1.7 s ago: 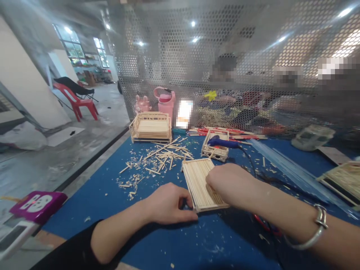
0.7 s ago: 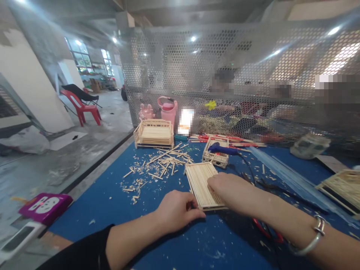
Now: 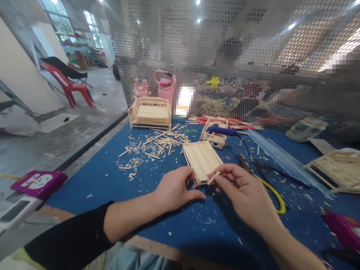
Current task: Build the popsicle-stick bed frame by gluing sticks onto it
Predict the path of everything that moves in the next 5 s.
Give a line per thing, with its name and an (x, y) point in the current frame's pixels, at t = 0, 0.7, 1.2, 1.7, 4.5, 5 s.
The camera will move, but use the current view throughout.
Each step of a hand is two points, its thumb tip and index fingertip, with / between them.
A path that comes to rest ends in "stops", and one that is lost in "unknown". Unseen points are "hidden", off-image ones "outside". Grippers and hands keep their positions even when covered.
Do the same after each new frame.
short wooden stick: (213, 178) (204, 177) (200, 178) (199, 177) hidden hidden
blue hot glue gun: (221, 130) (221, 130) (221, 130) (221, 130) hidden (244, 192)
left hand: (207, 198)/(193, 184) (202, 185)/(201, 183) (199, 182)/(202, 184) (198, 179)/(199, 183) (184, 160)/(174, 169) (183, 162)/(178, 160)
right hand: (215, 173)/(213, 175) (206, 174)/(204, 176) (253, 179)/(253, 176) (263, 216)/(276, 183) unknown

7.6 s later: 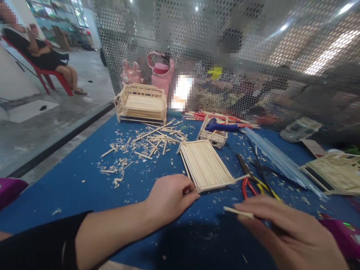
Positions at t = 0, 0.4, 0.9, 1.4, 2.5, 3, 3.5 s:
short wooden stick: (238, 212) (210, 208) (211, 198) (212, 195) (209, 192) stops
right hand: (232, 213)/(225, 214) (210, 207)/(204, 210) (212, 199)/(206, 199) (214, 194)/(208, 196) (212, 190)/(209, 195) (211, 191)/(210, 196) (209, 190)/(210, 195)

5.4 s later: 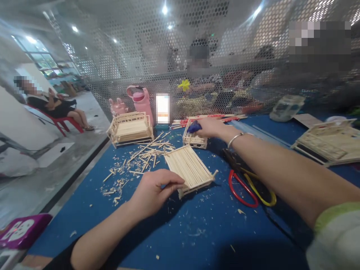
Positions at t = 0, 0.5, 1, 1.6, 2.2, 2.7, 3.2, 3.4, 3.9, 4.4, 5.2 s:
blue hot glue gun: (196, 127) hidden hidden (225, 210) (225, 210) (226, 206) (219, 224) (228, 225) (224, 210) (288, 166) (199, 132)
left hand: (179, 183)/(184, 186) (180, 184)/(184, 187) (178, 182)/(182, 185) (181, 185)/(185, 187) (180, 185)/(184, 187) (180, 186)/(184, 187) (177, 185)/(186, 186) (171, 185)/(186, 187) (168, 184)/(182, 174) (179, 203)/(178, 199) (184, 200)/(185, 201)

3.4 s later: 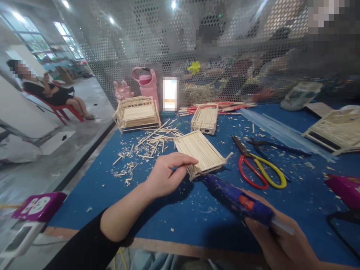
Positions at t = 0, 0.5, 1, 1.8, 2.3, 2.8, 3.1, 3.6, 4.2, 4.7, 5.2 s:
short wooden stick: (193, 170) (194, 169) (194, 169) (194, 169) (207, 180) (181, 167) (169, 161) (169, 161) (174, 164) (179, 167) (178, 166)
blue hot glue gun: (241, 200) (236, 188) (307, 144) (210, 115) stops
left hand: (184, 165)/(199, 167) (180, 164)/(194, 154) (189, 183)/(188, 180) (194, 180)/(194, 182) (203, 190)/(206, 192) (197, 189)/(198, 186) (164, 175)/(165, 170) (169, 178)/(171, 174) (177, 160)/(182, 161) (176, 160)/(179, 162) (173, 162)/(180, 162)
right hand: (243, 214)/(229, 193) (241, 200)/(243, 223) (284, 144)/(279, 138) (219, 118)/(214, 120) (221, 165)/(218, 160) (232, 159)/(223, 146) (289, 212)/(283, 203) (195, 181)/(190, 171) (181, 171)/(177, 178) (254, 152)/(245, 149) (244, 154)/(239, 155)

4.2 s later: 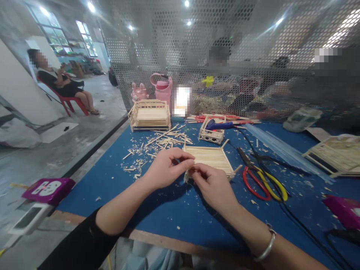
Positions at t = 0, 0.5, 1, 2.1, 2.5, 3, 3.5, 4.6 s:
left hand: (191, 160)/(194, 161) (189, 159)/(191, 162) (185, 161)/(192, 162) (187, 163)/(194, 162) (188, 165)/(196, 154) (188, 177)/(190, 149) (267, 253)/(239, 185) (190, 162)/(189, 156)
right hand: (192, 170)/(188, 177) (265, 159)/(256, 157) (253, 162)/(248, 163) (260, 159)/(256, 157) (262, 157)/(264, 156) (262, 158)/(264, 157) (296, 180)/(288, 204) (250, 178)/(244, 175)

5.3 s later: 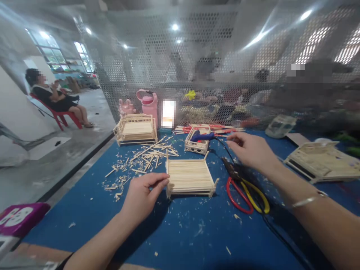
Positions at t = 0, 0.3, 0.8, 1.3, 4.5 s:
blue hot glue gun: (202, 137) (202, 136) (200, 136) (207, 133) (221, 230)
left hand: (166, 179)/(170, 179) (166, 180)/(171, 179) (169, 183)/(174, 174) (168, 185)/(171, 171) (171, 195)/(162, 200)
right hand: (228, 144)/(225, 143) (209, 139)/(207, 133) (201, 142)/(205, 138) (205, 138)/(205, 133) (230, 249)/(222, 229)

